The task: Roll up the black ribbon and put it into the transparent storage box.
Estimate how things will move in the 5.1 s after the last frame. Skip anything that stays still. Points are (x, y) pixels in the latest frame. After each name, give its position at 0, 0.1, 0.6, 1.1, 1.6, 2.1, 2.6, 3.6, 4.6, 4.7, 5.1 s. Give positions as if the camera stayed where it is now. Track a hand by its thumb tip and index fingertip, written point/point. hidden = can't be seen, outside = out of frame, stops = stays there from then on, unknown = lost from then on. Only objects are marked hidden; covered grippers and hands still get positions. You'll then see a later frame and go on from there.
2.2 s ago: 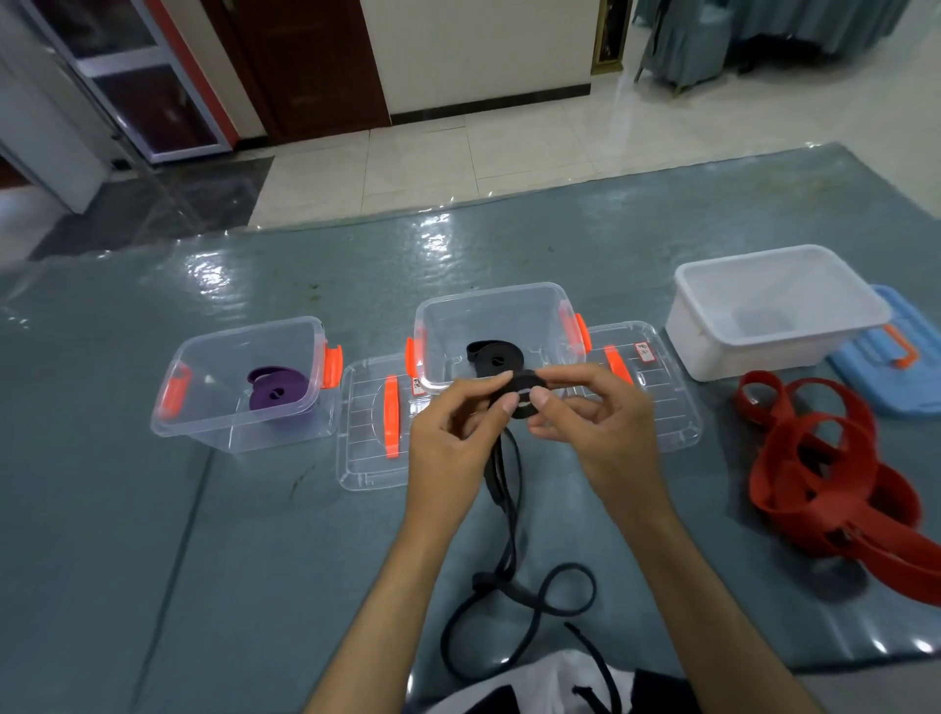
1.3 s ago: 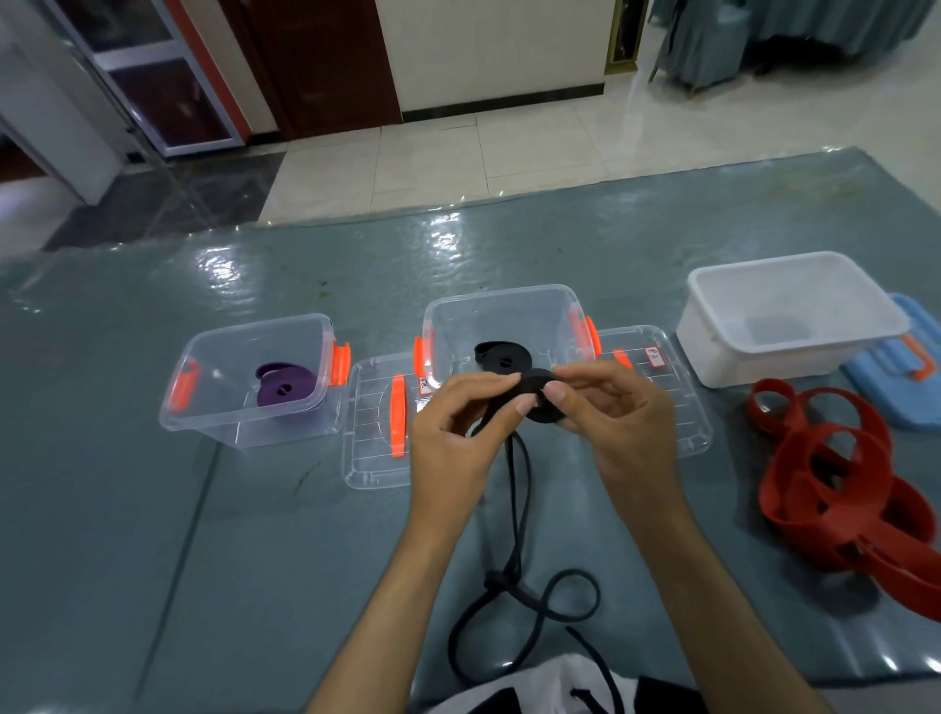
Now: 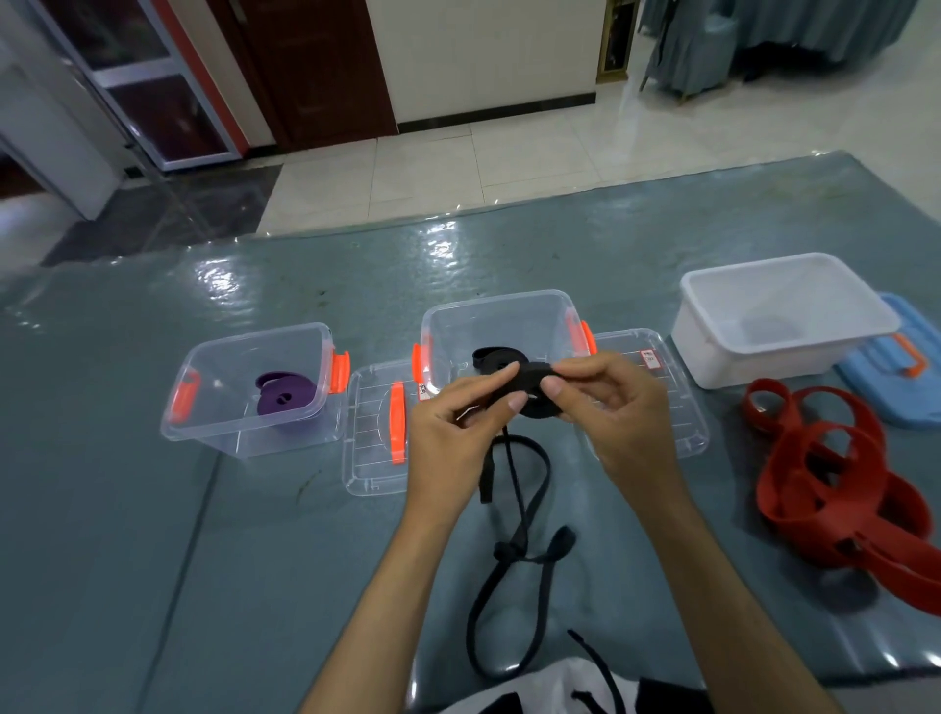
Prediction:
black ribbon: (532, 390) (528, 399) (528, 394) (538, 406) (529, 397) (546, 386) (529, 393) (561, 409) (563, 402) (553, 403) (556, 392)
left hand: (518, 399)/(511, 365) (514, 396)/(504, 372) (510, 399)/(503, 372) (525, 409)/(516, 382) (515, 400)/(498, 371) (520, 393)/(511, 361) (509, 393)/(494, 366) (530, 409)/(522, 375) (534, 405)/(530, 370) (532, 400)/(525, 367) (532, 397)/(529, 361)
right hand: (548, 383)/(558, 373) (541, 392)/(563, 387) (543, 388)/(557, 371) (556, 391)/(568, 391) (547, 394)/(572, 385) (567, 377)/(582, 363) (547, 390)/(567, 381) (578, 390)/(586, 380) (574, 389)/(592, 373) (570, 395)/(595, 386) (567, 386)/(596, 369)

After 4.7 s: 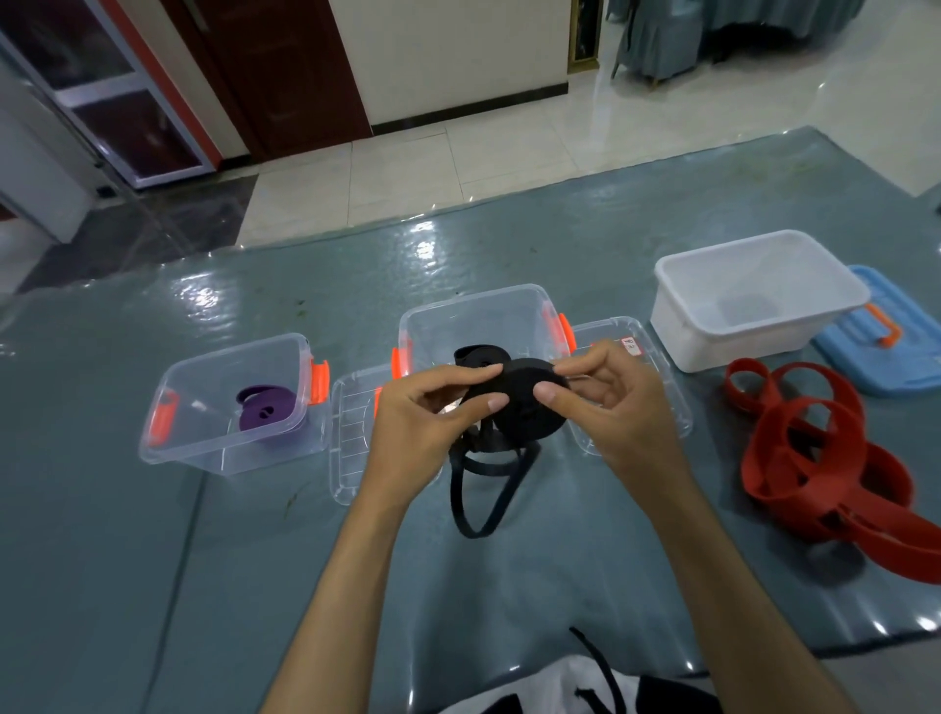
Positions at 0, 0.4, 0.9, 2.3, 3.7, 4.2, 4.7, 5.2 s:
black ribbon: (522, 400) (524, 389) (549, 392) (558, 387) (513, 393) (503, 403) stops
left hand: (500, 399)/(492, 367) (501, 395)/(496, 360) (464, 392)/(466, 428) (460, 448)/(463, 413) (504, 402)/(483, 355) (496, 393)/(470, 363) (482, 391)/(472, 340) (486, 389)/(468, 348)
right hand: (539, 391)/(562, 380) (535, 383)/(562, 364) (557, 369)/(562, 348) (567, 365)/(574, 344) (532, 379)/(549, 365) (527, 378)/(543, 374) (524, 383)/(532, 357) (514, 390)/(534, 363)

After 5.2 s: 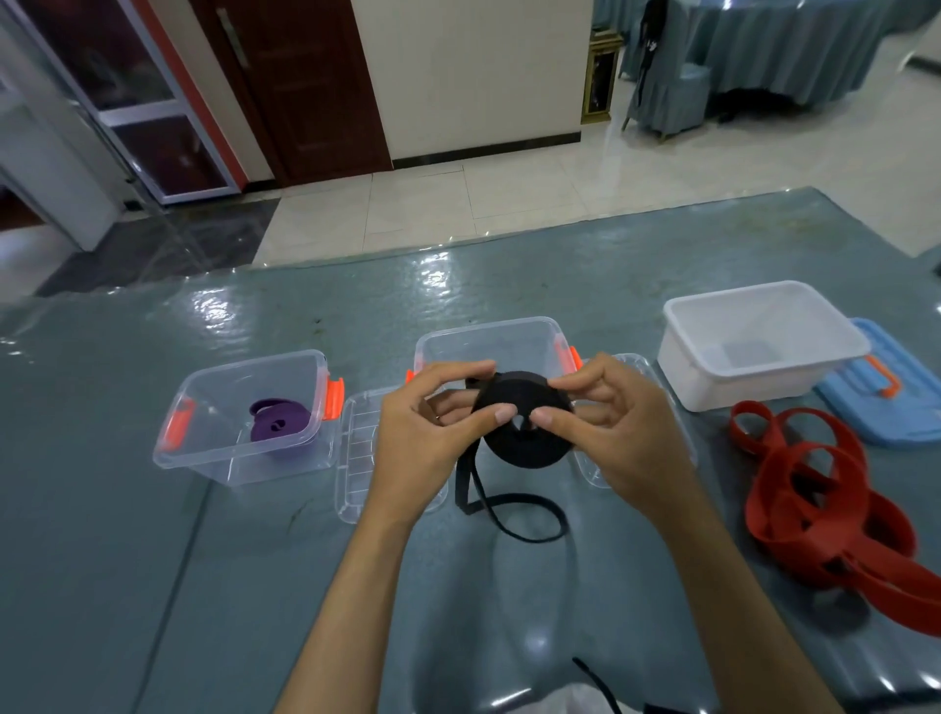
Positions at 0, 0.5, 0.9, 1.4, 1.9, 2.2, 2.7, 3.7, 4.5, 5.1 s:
black ribbon: (522, 420) (531, 412) (528, 425) (512, 458) (475, 515) (494, 534) (536, 480) (607, 482) (594, 421) (572, 426)
left hand: (508, 411)/(493, 372) (496, 412)/(487, 379) (494, 425)/(487, 384) (483, 434)/(467, 414) (437, 516)/(428, 475) (450, 521)/(439, 487) (489, 481)/(478, 450) (569, 464)/(552, 442) (482, 513)/(479, 491) (414, 491)/(412, 480)
right hand: (535, 414)/(555, 388) (552, 401)/(565, 377) (554, 414)/(569, 390) (538, 434)/(564, 436) (504, 498)/(517, 468) (520, 518)/(545, 502) (549, 470)/(564, 428) (601, 473)/(581, 422) (598, 406)/(600, 361) (563, 420)/(560, 374)

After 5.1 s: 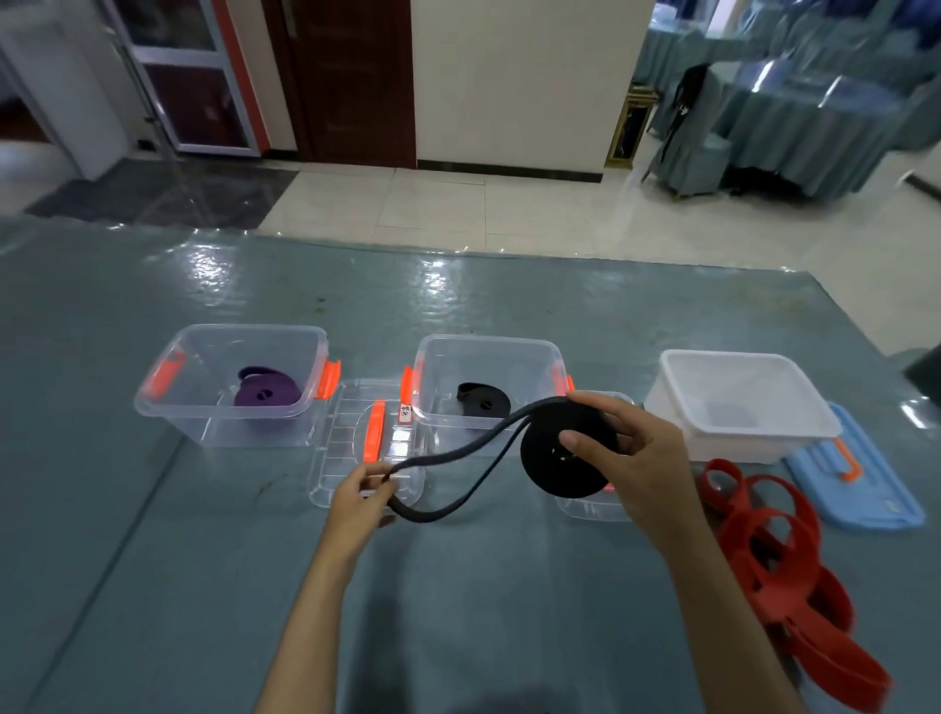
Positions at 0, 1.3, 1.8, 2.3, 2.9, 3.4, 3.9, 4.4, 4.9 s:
black ribbon: (568, 449) (509, 429) (503, 462) (499, 476) (524, 487) (548, 457) (527, 452) (523, 433) (519, 389)
left hand: (398, 484)/(397, 473) (482, 436)/(478, 383) (477, 451)/(465, 410) (464, 457)/(461, 426) (491, 458)/(489, 435) (511, 443)/(502, 419) (487, 445)/(472, 428) (478, 432)/(470, 424) (480, 400)/(462, 387)
right hand: (566, 441)/(571, 398) (538, 406)/(548, 403) (537, 455)/(529, 405) (511, 473)/(528, 435) (518, 469)/(531, 421) (536, 440)/(558, 403) (527, 433)/(541, 407) (527, 414)/(545, 396) (530, 374)/(548, 373)

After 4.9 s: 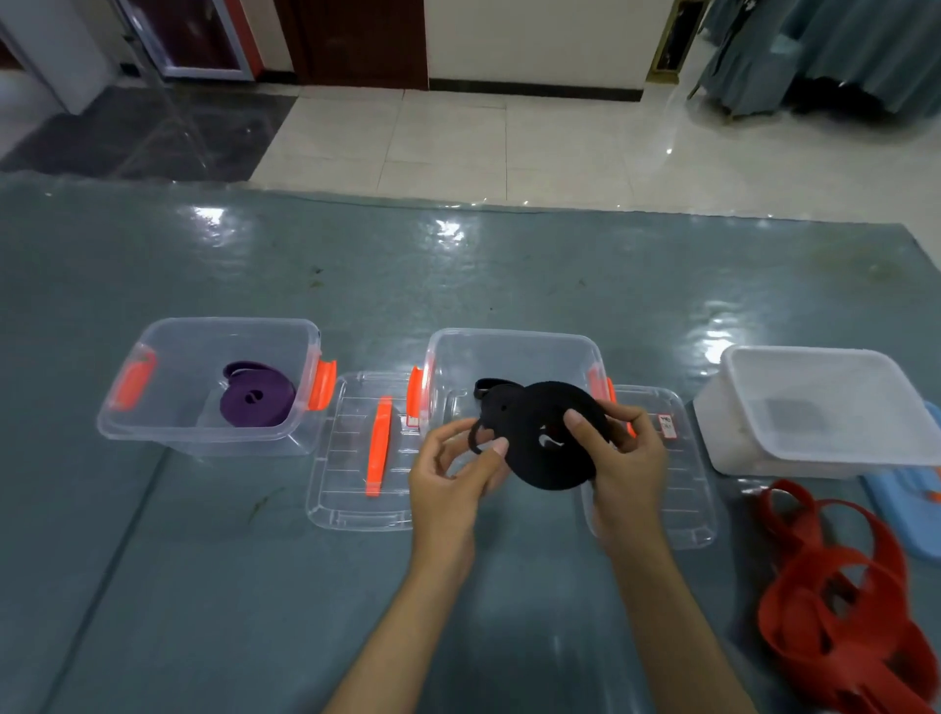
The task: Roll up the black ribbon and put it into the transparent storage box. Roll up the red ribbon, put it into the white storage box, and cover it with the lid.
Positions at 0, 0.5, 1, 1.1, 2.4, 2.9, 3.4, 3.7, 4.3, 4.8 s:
black ribbon: (553, 436) (526, 386) (509, 401) stops
red ribbon: (838, 618) (838, 618) (838, 618) (838, 618) (838, 618) (783, 589) (720, 595) (736, 599) (791, 606) (792, 583)
left hand: (503, 448)/(479, 427) (498, 377)/(489, 361) (490, 391)/(486, 375) (491, 395)/(483, 379) (553, 598)/(557, 588) (693, 662)/(705, 643) outside/(818, 700) (907, 672)/(852, 609) outside outside
right hand: (569, 416)/(591, 408) (547, 391)/(564, 389) (525, 410)/(535, 399) (522, 410)/(531, 403) (681, 645)/(677, 624) (870, 687)/(866, 668) (877, 589)/(877, 558) (885, 594)/(877, 551) outside outside

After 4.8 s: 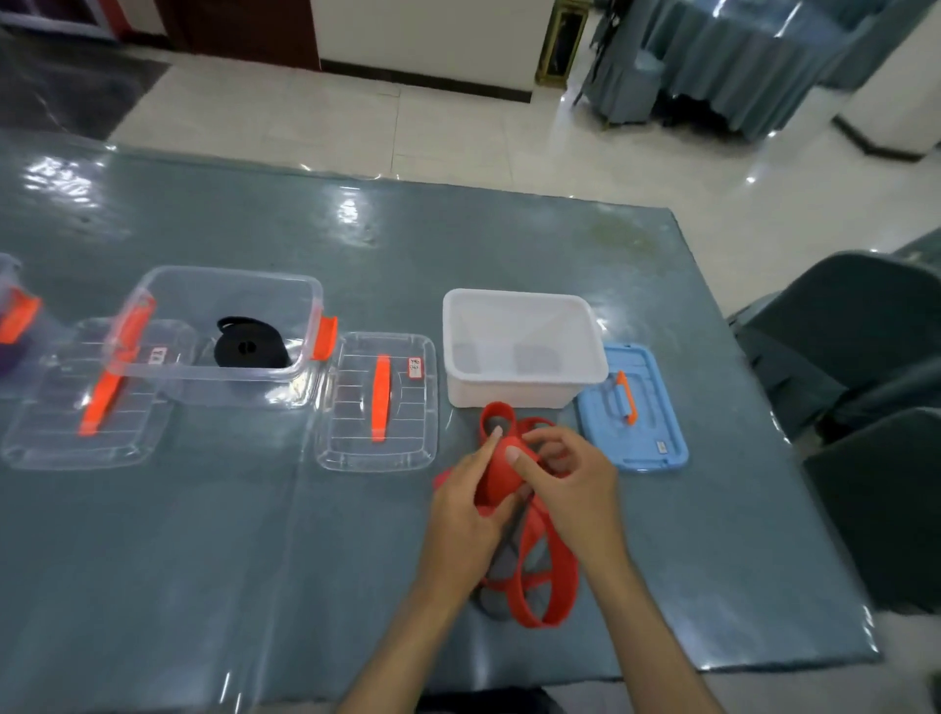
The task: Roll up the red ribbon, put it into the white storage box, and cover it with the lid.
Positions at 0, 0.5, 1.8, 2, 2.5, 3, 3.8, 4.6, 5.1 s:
red ribbon: (518, 501) (513, 511) (509, 500) (516, 497) (515, 501) (514, 471) (520, 412) (518, 307) (527, 295)
left hand: (523, 488)/(502, 433) (544, 506)/(531, 464) (661, 509)/(646, 482) (676, 511)/(667, 482) (672, 515)/(662, 475) (614, 490)/(609, 438) (606, 426)/(577, 414) (643, 300)/(630, 255) (659, 291)/(635, 255)
right hand: (511, 453)/(525, 442) (542, 469)/(549, 458) (670, 475)/(669, 478) (687, 477)/(697, 483) (670, 475)/(644, 506) (630, 482)/(623, 442) (608, 428)/(621, 397) (667, 301)/(679, 239) (686, 293)/(682, 259)

